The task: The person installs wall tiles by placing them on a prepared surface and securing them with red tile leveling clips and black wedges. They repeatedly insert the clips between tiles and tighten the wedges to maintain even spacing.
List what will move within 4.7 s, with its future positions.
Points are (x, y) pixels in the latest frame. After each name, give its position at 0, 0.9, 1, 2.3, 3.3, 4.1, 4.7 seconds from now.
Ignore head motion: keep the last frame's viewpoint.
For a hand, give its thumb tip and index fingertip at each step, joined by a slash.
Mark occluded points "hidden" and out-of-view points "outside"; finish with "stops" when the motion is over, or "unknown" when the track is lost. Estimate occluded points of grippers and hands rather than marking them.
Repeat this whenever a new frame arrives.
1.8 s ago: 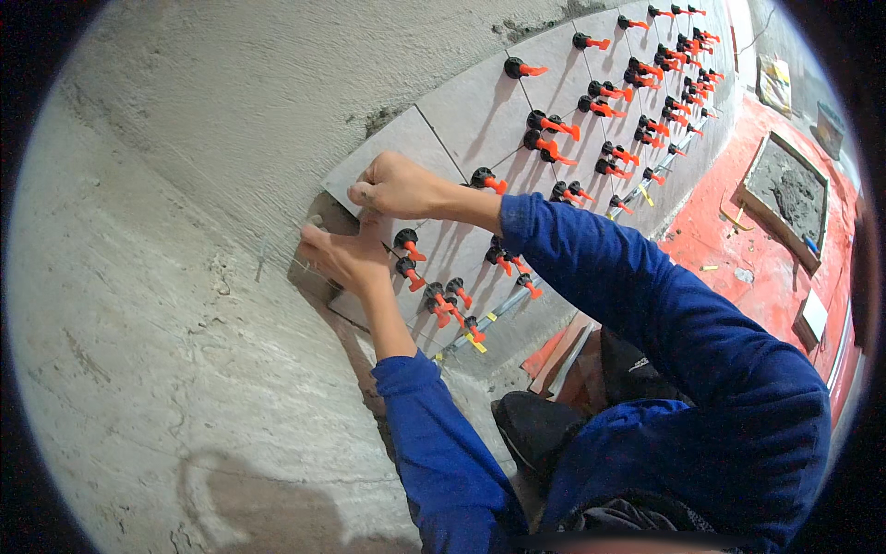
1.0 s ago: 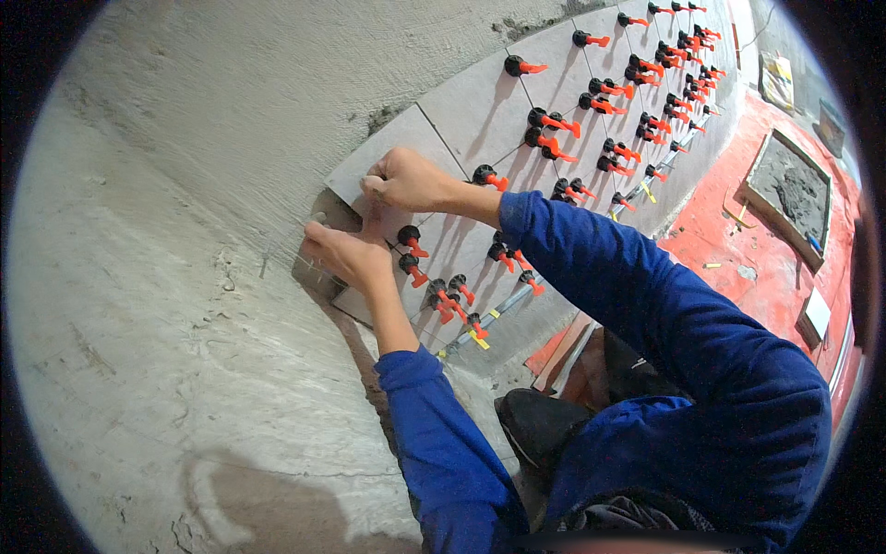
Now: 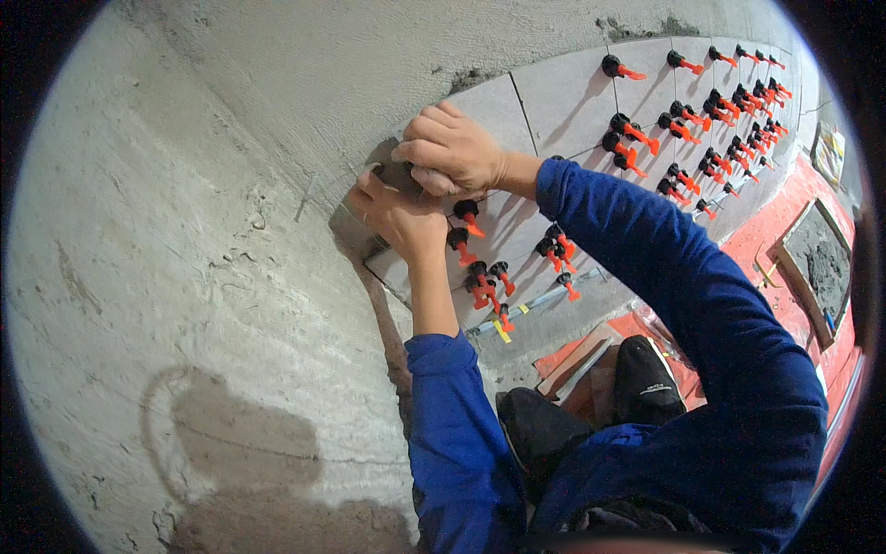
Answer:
left hand: (423, 176)/(374, 170) (423, 183)/(381, 170) (436, 172)/(389, 157) (430, 168)/(374, 174) stops
right hand: (414, 179)/(400, 156) (397, 211)/(373, 195) (397, 220)/(375, 206) (478, 186)/(483, 173) (449, 153)/(461, 143) (444, 142)/(466, 127) (478, 182)/(446, 138)

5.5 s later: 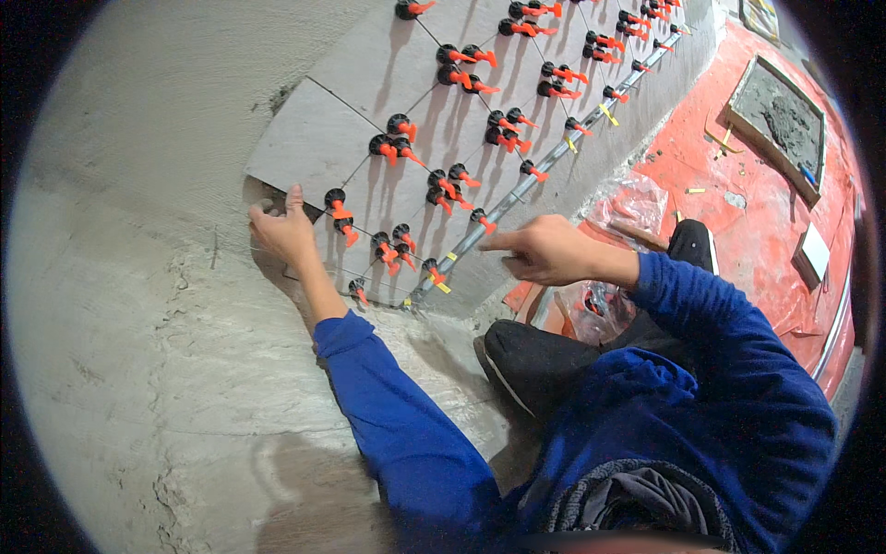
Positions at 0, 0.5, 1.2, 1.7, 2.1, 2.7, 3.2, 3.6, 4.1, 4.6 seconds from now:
red and black tile leveling clip: hidden hidden hidden hidden (597, 288) (609, 283) (589, 286) (582, 293) (581, 297) (584, 289)
left hand: (298, 186)/(262, 205) (258, 204)/(220, 222) (246, 208)/(221, 224) (291, 195)/(254, 213) (293, 189)/(264, 206) (311, 78)/(294, 73) (272, 70)/(260, 73) (324, 132)/(309, 100) (329, 119)/(313, 96) (332, 128)/(312, 97)
right hand: (515, 262)/(485, 244) (648, 253)/(641, 247) (601, 314)/(604, 312) (584, 318)/(590, 313) (596, 293)/(602, 279) (602, 296)/(604, 281) (586, 300)/(583, 283) (583, 304)/(578, 289) (582, 308)/(578, 296) (580, 300)/(576, 288)

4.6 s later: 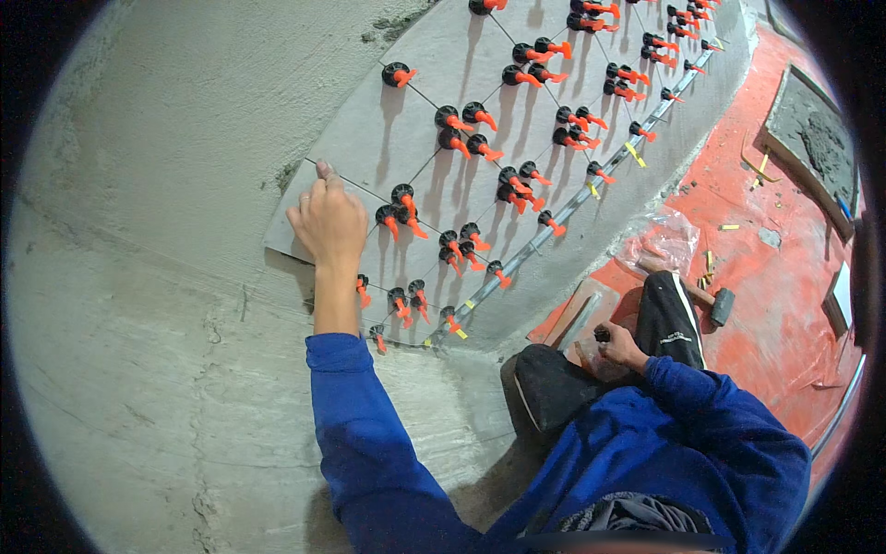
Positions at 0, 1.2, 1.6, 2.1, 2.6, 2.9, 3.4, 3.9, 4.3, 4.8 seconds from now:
red and black tile leveling clip: (604, 334) (463, 244) (451, 249) (441, 242) (456, 247) (475, 252) (487, 264) (499, 265) (500, 282) (493, 287)
left hand: (342, 195)/(320, 164) (465, 249)/(463, 230) (444, 238)/(453, 237) (435, 244)/(437, 238) (449, 256)/(440, 232) (464, 260)/(460, 237) (471, 268)/(471, 251) (489, 273)/(486, 252) (493, 292)/(485, 262) (488, 300)/(479, 269)
right hand: (598, 345)/(596, 332) (491, 266)/(480, 236) (477, 273)/(478, 258) (467, 266)/(465, 246) (474, 266)/(483, 247) (500, 266)/(507, 263) (507, 285)/(516, 277) (520, 285)/(524, 272) (532, 283)/(523, 284) (523, 319)/(521, 286)

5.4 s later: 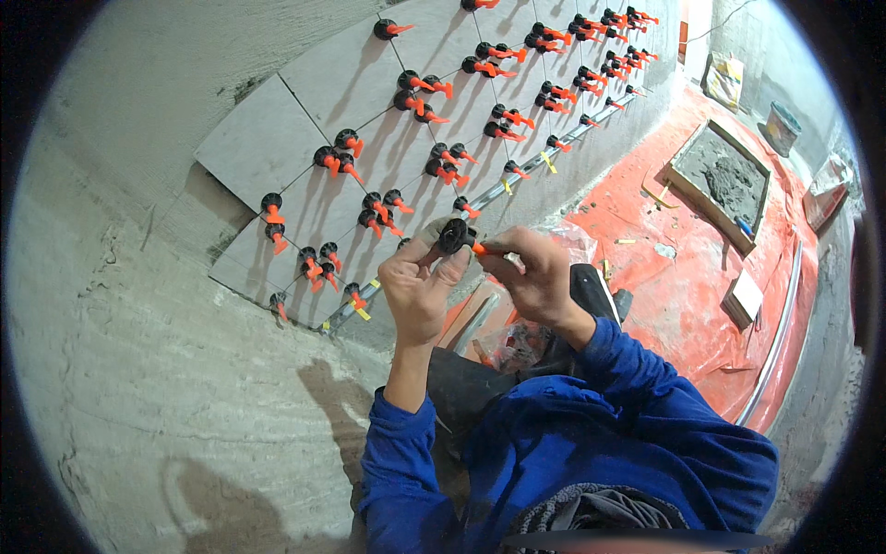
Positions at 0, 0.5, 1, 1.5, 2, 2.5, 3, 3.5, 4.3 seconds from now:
red and black tile leveling clip: (462, 240) (468, 244) (459, 244) (447, 233) (455, 237) (441, 250) (446, 252) (437, 249) (446, 251)
left hand: (463, 251)/(455, 220) (464, 252)/(460, 226) (452, 248)/(454, 234) (438, 243)/(439, 218) (442, 244)/(447, 224) (423, 255)/(430, 238) (439, 262)/(433, 235) (437, 256)/(432, 234) (446, 256)/(435, 239)
right hand: (479, 263)/(481, 233) (491, 257)/(486, 250) (482, 259)/(478, 257) (464, 256)/(469, 237) (467, 266)/(471, 250) (456, 269)/(456, 260) (455, 276)/(461, 265) (445, 264)/(450, 266) (451, 276)/(463, 273)

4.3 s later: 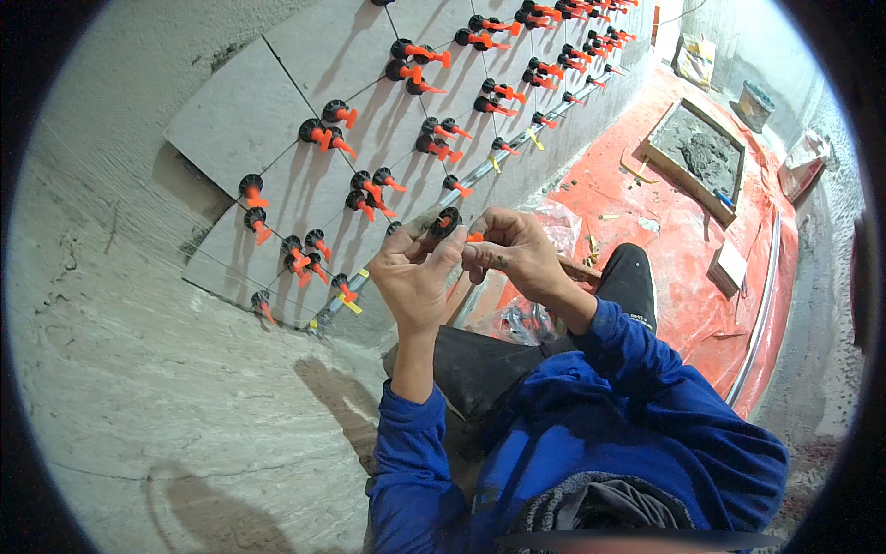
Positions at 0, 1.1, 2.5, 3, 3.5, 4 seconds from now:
left hand: (458, 231)/(442, 214) (462, 231)/(448, 215) (354, 205)/(333, 188) (351, 199)/(328, 181) (356, 200)/(333, 184) (357, 202)/(336, 187)
right hand: (463, 253)/(474, 250) (468, 248)/(475, 250) (347, 109)/(362, 103) (339, 103)/(360, 97) (338, 107)/(356, 98) (341, 102)/(355, 92)

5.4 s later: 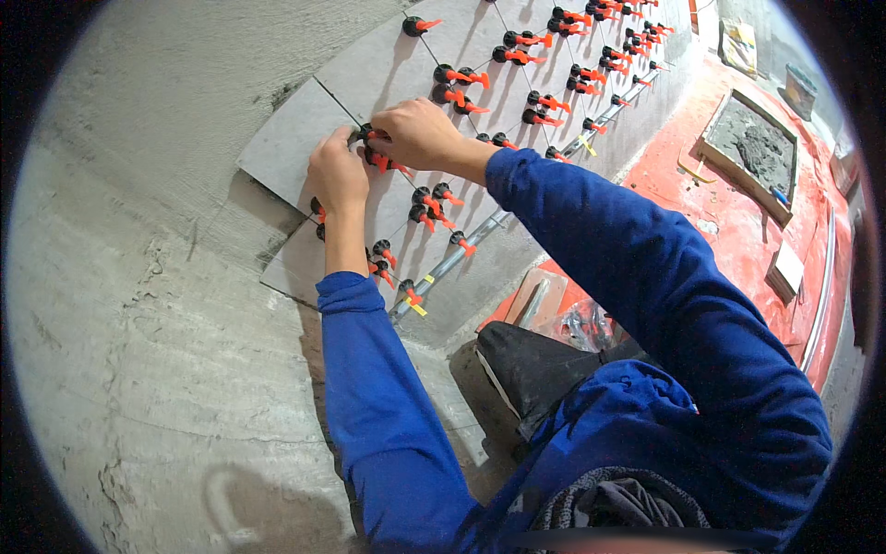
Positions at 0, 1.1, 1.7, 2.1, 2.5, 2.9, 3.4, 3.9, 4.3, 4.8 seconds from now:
left hand: (354, 143)/(351, 131) (367, 141)/(370, 118) stops

